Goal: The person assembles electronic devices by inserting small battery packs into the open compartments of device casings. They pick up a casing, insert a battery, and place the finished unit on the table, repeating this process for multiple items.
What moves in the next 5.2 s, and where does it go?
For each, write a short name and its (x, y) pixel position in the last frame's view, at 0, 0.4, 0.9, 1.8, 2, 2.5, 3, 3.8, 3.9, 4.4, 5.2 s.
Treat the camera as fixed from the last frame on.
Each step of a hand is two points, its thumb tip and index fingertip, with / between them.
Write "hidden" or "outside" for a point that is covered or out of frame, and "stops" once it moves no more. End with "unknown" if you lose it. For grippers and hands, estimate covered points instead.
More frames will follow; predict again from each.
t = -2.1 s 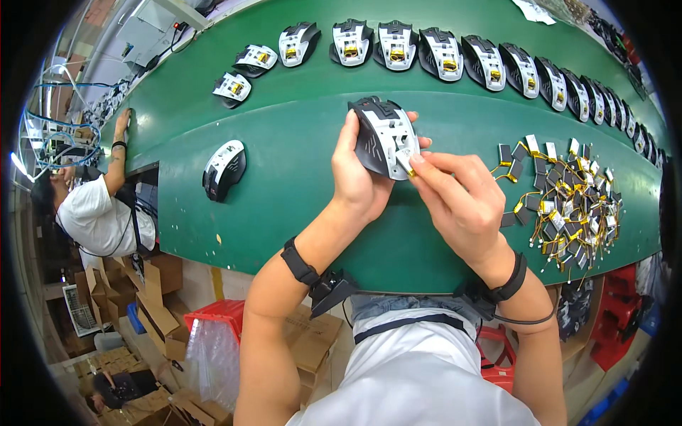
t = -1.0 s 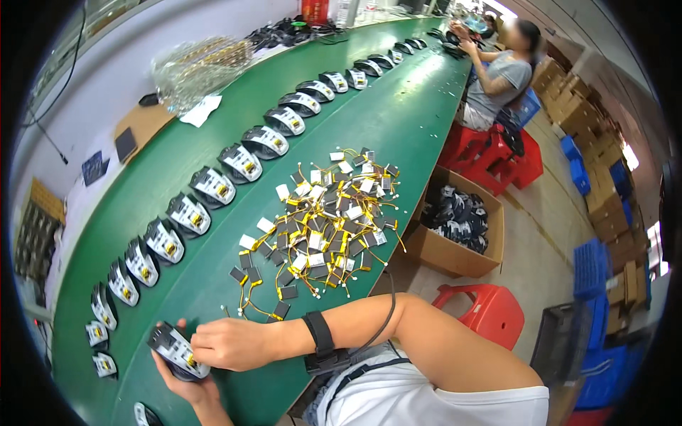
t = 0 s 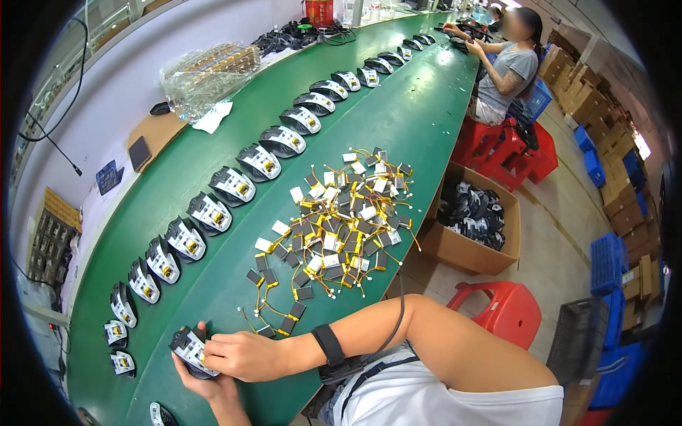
black and silver mouse casing: (194, 353) (194, 354) (188, 358) (191, 357) (194, 354) (189, 350) (190, 352) (121, 371) (116, 361) stops
small battery with yellow tape: (202, 357) (202, 359) (194, 358) (199, 360) (203, 356) (201, 353) (202, 354) (126, 369) (125, 368) (123, 368) (119, 368)
black and silver mouse casing: (123, 362) (123, 362) (123, 362) (123, 362) (123, 362) (123, 362) (123, 362) (123, 362) (123, 362) (125, 354) (123, 342)
left hand: (176, 352)/(184, 328) (177, 354)/(184, 330) (171, 357)/(185, 333) (170, 358)/(181, 335) (171, 356)/(183, 332) (171, 348)/(179, 321) (168, 349)/(178, 322) (109, 363)/(113, 366) (111, 353)/(110, 363) (133, 340)/(114, 340) (137, 317)/(116, 301)
right hand: (220, 366)/(215, 361) (210, 365)/(213, 358) (226, 378)/(198, 360) (230, 375)/(207, 362) (230, 374)/(211, 363) (234, 361)/(208, 358) (236, 356)/(207, 359) (243, 360)/(229, 356) stops

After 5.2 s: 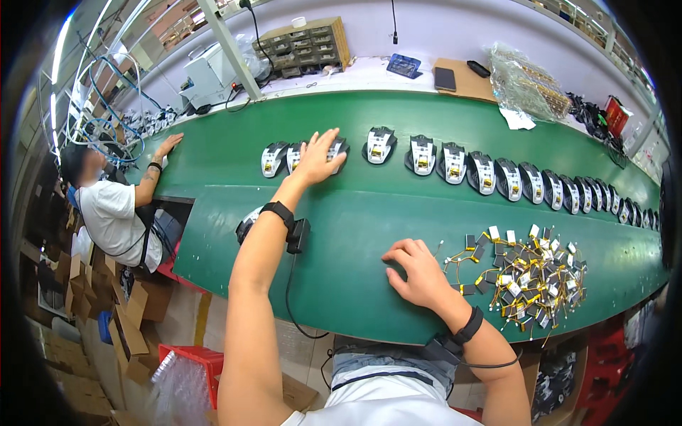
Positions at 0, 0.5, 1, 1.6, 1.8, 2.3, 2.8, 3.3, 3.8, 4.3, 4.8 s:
black and silver mouse casing: (248, 224) (260, 223) (278, 222) (390, 225) (389, 229) (388, 226) (377, 212) (388, 221) (382, 224) stops
small battery with yellow tape: (468, 290) (468, 290) hidden hidden hidden (479, 225) hidden hidden hidden hidden hidden
black and silver mouse casing: (334, 152) (376, 159) stops
left hand: (338, 160)/(334, 135) (266, 236)/(249, 204) (276, 229)/(266, 210) (373, 202)/(391, 203) (372, 211)/(393, 207) (370, 209)/(390, 204) (348, 191)/(377, 190) (357, 200)/(383, 192) (359, 199)/(377, 208) (355, 202)/(375, 198) (363, 214)/(380, 203)
right hand: (391, 272)/(390, 259) (446, 252)/(452, 240) (423, 258)/(432, 247) (404, 229)/(407, 222) (406, 238)/(405, 230) (448, 207)/(443, 204) (401, 231)/(400, 234) (402, 234)/(404, 239) (406, 236)/(410, 235) (397, 244)/(402, 244) (399, 241)/(405, 240)

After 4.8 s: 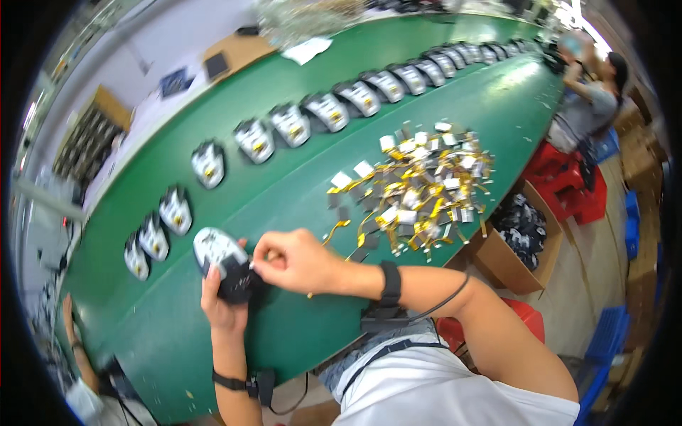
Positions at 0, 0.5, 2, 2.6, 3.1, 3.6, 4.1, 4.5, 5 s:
black and silver mouse casing: (225, 265) (237, 255) (226, 253) (230, 258) (231, 255) (236, 257) (225, 255) stops
left hand: (213, 265)/(225, 235) (219, 254)/(236, 225) (251, 275)/(233, 224) (260, 282)/(237, 224) (260, 280)/(239, 226) (271, 282)/(242, 226) (253, 277)/(233, 226) (237, 276)/(231, 223) (239, 276)/(234, 226)
right hand: (262, 264)/(267, 258) (273, 269)/(274, 263) (273, 256)/(279, 255) (274, 254)/(283, 254) (271, 255)/(279, 253) (274, 254)/(282, 252) (266, 253)/(273, 246) (263, 254)/(264, 242) (266, 257)/(267, 249)

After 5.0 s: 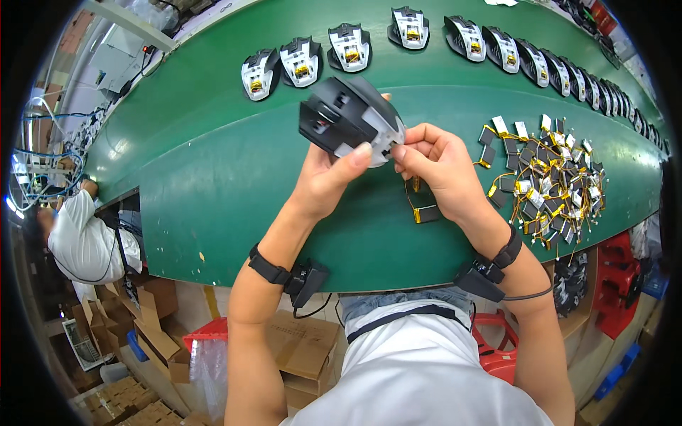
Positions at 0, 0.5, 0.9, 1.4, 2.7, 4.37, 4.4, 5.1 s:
black and silver mouse casing: (351, 120) (356, 121) (348, 116) (365, 127) (360, 132) (384, 135) (385, 136) (377, 127)
small battery with yellow tape: (416, 184) (415, 184) (413, 187) (409, 141) (381, 149) (399, 161) (401, 161) (396, 151)
left hand: (369, 149)/(372, 96) (379, 153)/(376, 100) (349, 124)/(363, 107) (366, 120)/(379, 125) (342, 112)/(374, 121) (382, 133)/(391, 140) (382, 133)/(391, 139) (369, 115)/(389, 129)
right hand: (395, 147)/(396, 140) (397, 148)/(397, 143) (392, 160)/(391, 143) (410, 153)/(409, 126) (389, 167)/(382, 144) (387, 164)/(400, 150) (390, 164)/(403, 151) (401, 162)/(398, 153)

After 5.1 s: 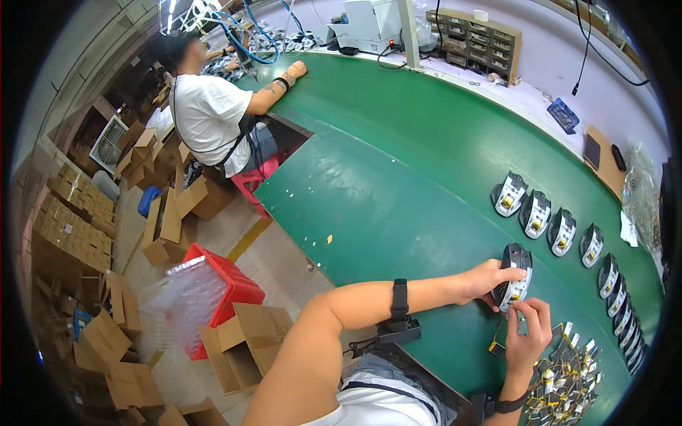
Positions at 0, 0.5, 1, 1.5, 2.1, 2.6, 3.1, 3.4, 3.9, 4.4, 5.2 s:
black and silver mouse casing: (514, 277) (513, 278) (512, 262) (514, 276) (502, 266) (476, 195) (496, 175) (526, 214) stops
small battery with yellow tape: (514, 300) (517, 297) (518, 275) (517, 298) (505, 285) (484, 209) (491, 181) (522, 217) stops
left hand: (525, 271)/(521, 285) (522, 267)/(524, 284) (510, 245)/(525, 261) (517, 264)/(522, 278) (510, 251)/(515, 269) (484, 195)/(471, 184) (479, 173)/(466, 163) (464, 182)/(458, 164) (477, 409)/(489, 412) (478, 399)/(487, 404) (473, 401)/(485, 403)
right hand: (514, 310)/(520, 304) (517, 304)/(524, 300) (511, 305)/(519, 280) (516, 305)/(523, 301) (504, 311)/(512, 294) (505, 307)/(510, 297) (504, 323)/(521, 309) unknown

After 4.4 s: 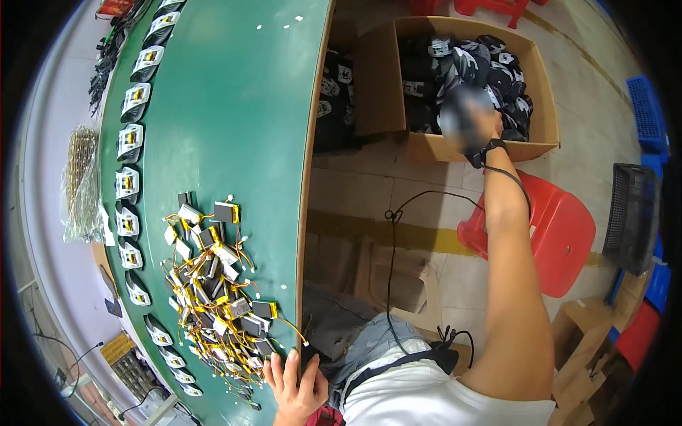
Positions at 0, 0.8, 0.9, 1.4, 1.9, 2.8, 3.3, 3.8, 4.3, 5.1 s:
black and silver mouse casing: hidden (458, 122) (456, 121) (451, 114) (447, 113) (222, 234) (228, 418) (214, 382) (216, 391) (216, 391)
black and silver mouse casing: hidden hidden hidden hidden hidden (257, 212) (244, 412) stops
right hand: (467, 104)/(494, 119) (449, 112)/(475, 121) (448, 115)/(469, 120) (444, 110)/(468, 109) (444, 112)/(454, 114) (294, 276)/(239, 214) outside/(233, 404) (212, 387)/(192, 364) (421, 84)/(410, 85) (467, 72)/(463, 95)

